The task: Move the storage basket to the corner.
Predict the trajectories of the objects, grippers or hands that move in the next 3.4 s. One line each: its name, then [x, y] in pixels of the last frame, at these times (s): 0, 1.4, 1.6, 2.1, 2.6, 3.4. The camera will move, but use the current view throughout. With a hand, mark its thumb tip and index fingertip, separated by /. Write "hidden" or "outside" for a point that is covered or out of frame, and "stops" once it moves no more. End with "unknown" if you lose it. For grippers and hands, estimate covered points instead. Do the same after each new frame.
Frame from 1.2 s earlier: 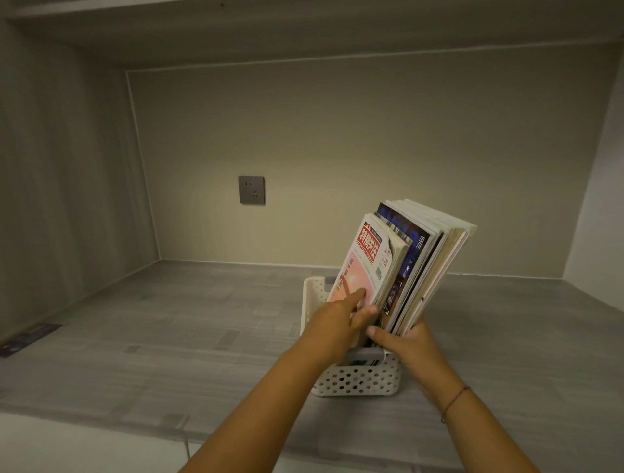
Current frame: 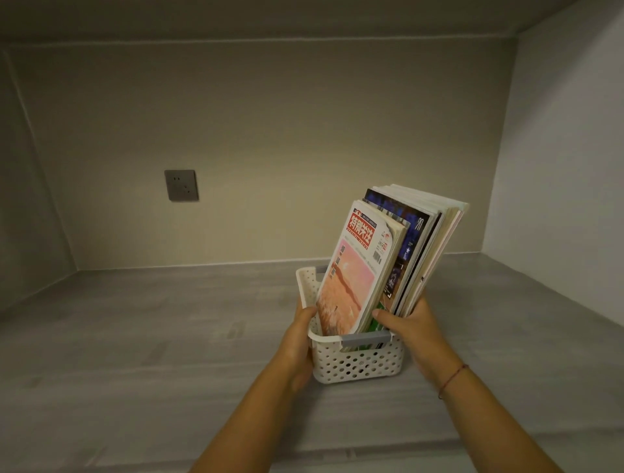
white perforated storage basket: [351, 341] [557, 320] [570, 322] [591, 318] [596, 318] [597, 314]
stack of books and magazines: [382, 261] [597, 258] [609, 259] outside outside outside
left hand: [317, 306]/[330, 305] [527, 286]/[523, 276] [541, 285]/[536, 276] [568, 288]/[557, 279] [581, 291]/[547, 275] [591, 280]/[560, 273]
right hand: [369, 312]/[384, 285] [600, 299]/[610, 271] [617, 299]/outside outside outside outside

